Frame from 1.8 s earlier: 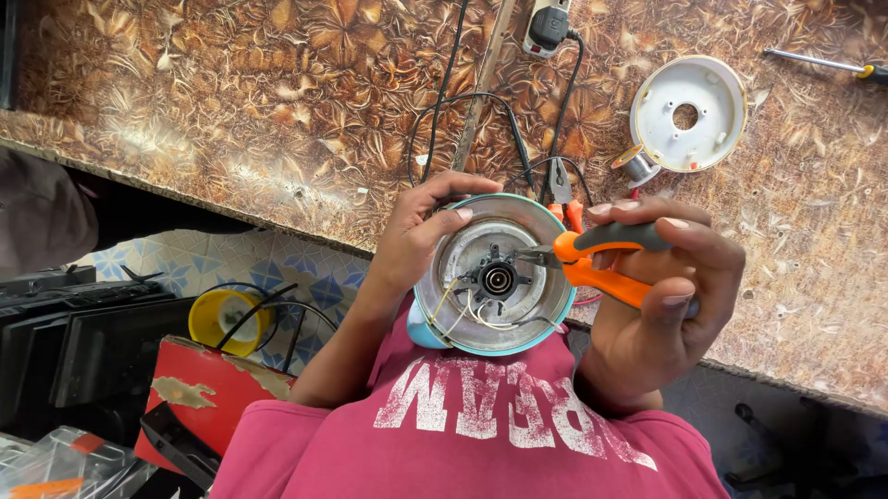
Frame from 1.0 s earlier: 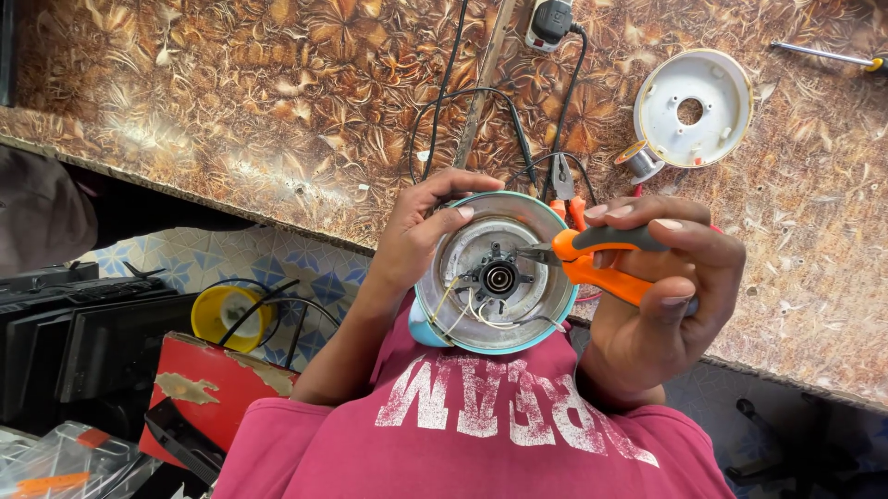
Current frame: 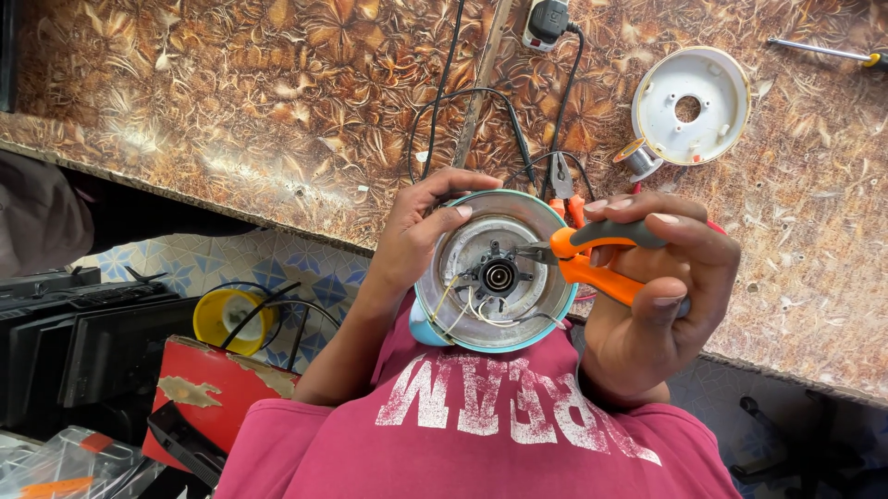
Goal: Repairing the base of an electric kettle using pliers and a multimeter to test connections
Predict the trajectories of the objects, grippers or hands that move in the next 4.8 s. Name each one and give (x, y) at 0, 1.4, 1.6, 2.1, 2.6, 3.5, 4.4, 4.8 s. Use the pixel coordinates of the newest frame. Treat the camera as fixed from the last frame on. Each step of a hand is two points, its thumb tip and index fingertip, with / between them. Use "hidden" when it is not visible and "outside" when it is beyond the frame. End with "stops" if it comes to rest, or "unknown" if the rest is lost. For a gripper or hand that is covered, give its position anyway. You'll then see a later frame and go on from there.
orange and grey needle-nose pliers: (579, 254) (592, 260) (590, 268) (591, 273) (583, 262) (596, 244) (612, 261) (613, 263)
right hand: (675, 291)/(662, 229) (687, 306)/(695, 233) (664, 318)/(684, 259) (676, 306)/(677, 286) (648, 280)/(620, 268) (699, 244)/(639, 215) (741, 278)/(710, 257) (743, 284)/(706, 264)

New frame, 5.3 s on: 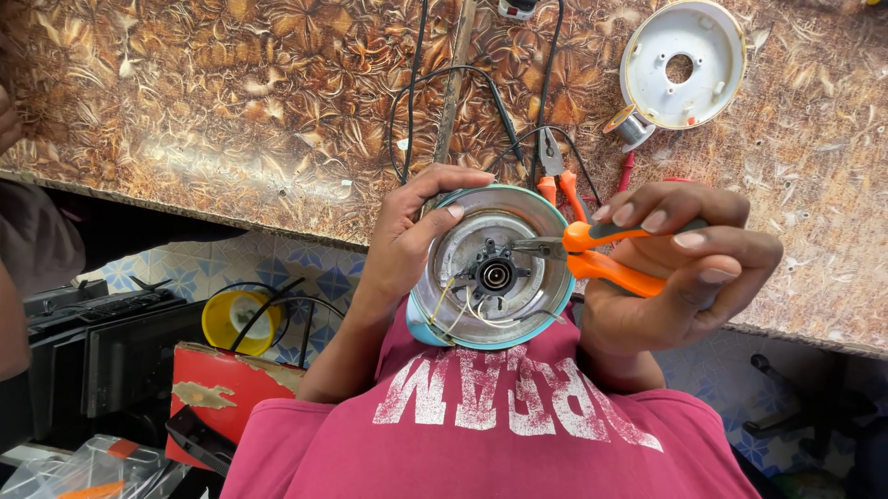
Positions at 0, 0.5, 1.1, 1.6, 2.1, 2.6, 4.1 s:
orange and grey needle-nose pliers: (590, 251) (561, 253) (592, 238) (594, 241) (588, 247) (596, 228) (599, 223)
right hand: (728, 261)/(686, 244) (691, 304)/(612, 366) (741, 244)/(684, 224) (751, 239)/(691, 224) (623, 302)/(558, 305) (746, 213)/(690, 203) (744, 190)/(703, 184)

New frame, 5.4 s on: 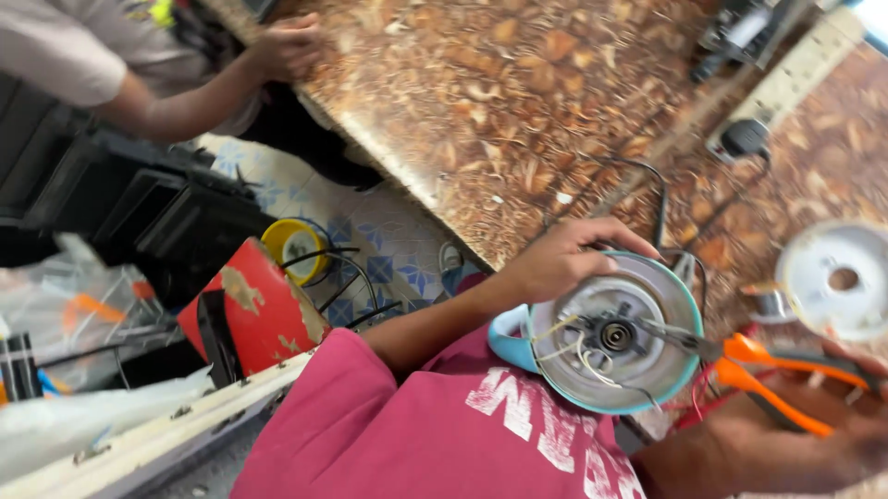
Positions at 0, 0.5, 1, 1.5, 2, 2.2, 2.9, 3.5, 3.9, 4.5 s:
orange and grey needle-nose pliers: (742, 366) (744, 348) (746, 331) (748, 315) (708, 278) (715, 278) (759, 340) (764, 348) (754, 284) (761, 322)
left hand: (618, 268)/(652, 258) (611, 253)/(652, 236) (612, 258)/(654, 249) (611, 257)/(654, 250) (632, 277)/(668, 267) (618, 266)/(655, 262) (617, 264)/(657, 252) (620, 267)/(658, 257) (625, 274)/(658, 266) (617, 268)/(658, 258)

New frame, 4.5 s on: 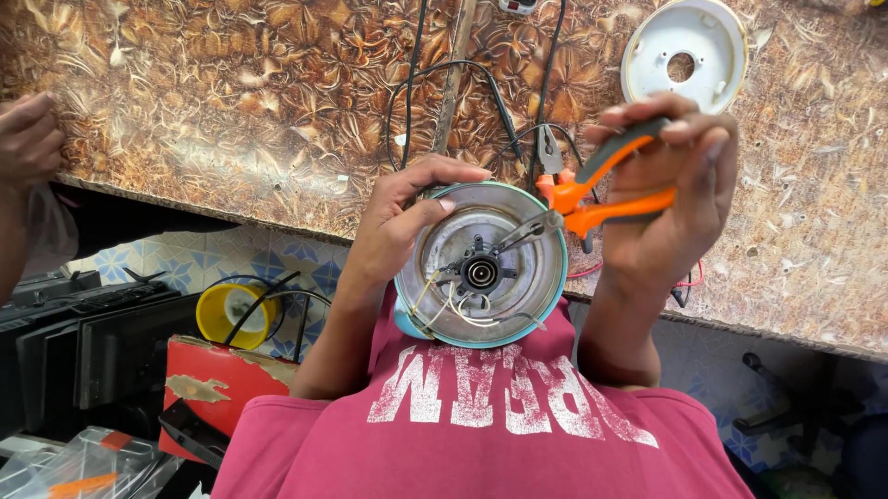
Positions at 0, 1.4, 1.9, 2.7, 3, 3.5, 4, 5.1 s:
orange and grey needle-nose pliers: (581, 204) (600, 210) (600, 210) (511, 204) (562, 179) (603, 234) (605, 236) (531, 185)
left hand: (448, 211)/(482, 179) (459, 208)/(492, 178) (456, 211)/(490, 179) (472, 205)/(503, 181) (453, 211)/(487, 180) (450, 206)/(480, 173) (451, 206)/(484, 173) (472, 212)/(496, 186)
right hand: (714, 137)/(667, 138) (746, 152)/(692, 155) (751, 162)/(705, 161) (512, 113)/(480, 150) (665, 64)/(606, 88) (757, 233)/(717, 216) (753, 234)/(714, 217) (552, 68)/(521, 99)

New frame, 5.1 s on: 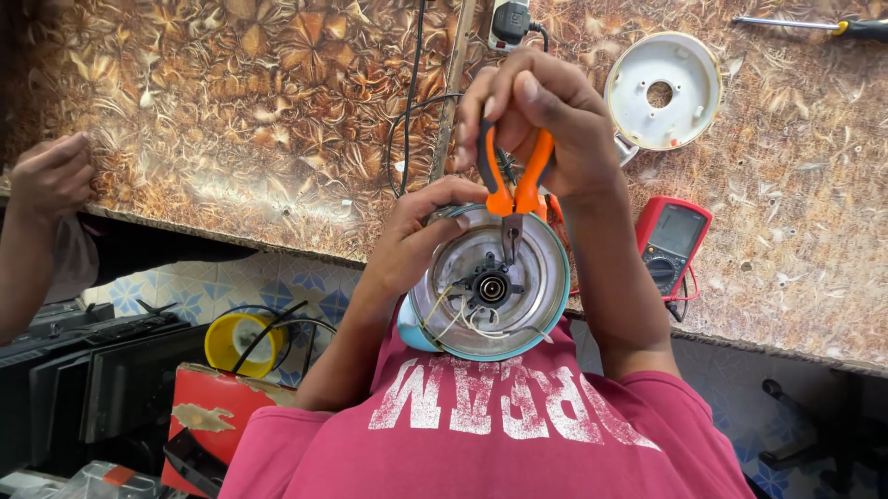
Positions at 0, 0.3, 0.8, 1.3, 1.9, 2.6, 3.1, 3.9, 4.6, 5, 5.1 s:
orange and grey needle-nose pliers: (513, 191) (551, 179) (579, 227) (571, 214) (551, 178) (542, 162) (531, 169) (533, 149) (537, 161) (541, 164) (545, 161)
left hand: (467, 224)/(489, 200) (447, 226)/(478, 194) (443, 221)/(474, 191) (447, 226)/(476, 196) (454, 230)/(485, 201) (456, 214)/(472, 214) (443, 199)/(463, 207) (427, 189)/(441, 199) (353, 114)/(346, 110) (357, 114)/(347, 102) (353, 112)/(347, 110)
right hand: (525, 88)/(501, 116) (633, 82)/(594, 97) (704, 193)/(669, 187) (692, 152)/(653, 155) (652, 65)/(614, 84) (672, 96)/(636, 93) (678, 121)/(633, 113) (580, 148)/(634, 58) (585, 166)/(640, 77) (587, 167)/(641, 83) (592, 168)/(650, 85)

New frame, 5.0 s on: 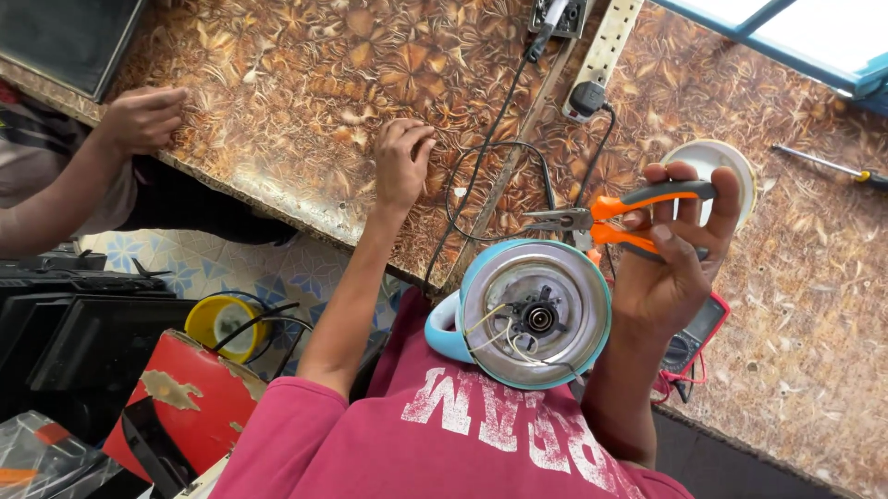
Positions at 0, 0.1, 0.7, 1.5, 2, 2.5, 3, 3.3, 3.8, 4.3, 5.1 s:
light blue electric kettle: (533, 315) (533, 315) (540, 313) (547, 256) (530, 239) (547, 241) (549, 241) (548, 242) (547, 240) (548, 243) (536, 245)
orange and grey needle-nose pliers: (613, 220) (616, 219) (639, 243) (635, 301) (651, 291) (648, 282) (647, 284) (647, 284) (649, 280) (649, 280) (635, 264)
left hand: (434, 142)/(429, 129) (435, 138)/(430, 135) (530, 265)/(554, 241) (508, 214)/(535, 193) (481, 229)/(496, 215) (497, 228)/(517, 221) (499, 225)/(519, 221) (499, 227)/(518, 221) (498, 226)/(518, 219) (500, 226)/(519, 222) (489, 226)/(504, 233)
right hand: (657, 232)/(719, 175) (660, 234)/(725, 178) (693, 269)/(778, 209) (690, 335)/(757, 282) (727, 306)/(761, 272) (735, 303)/(760, 266) (741, 305)/(759, 267) (740, 304)/(759, 267) (741, 301)/(757, 261) (761, 290)/(736, 282) (759, 249)/(710, 259)

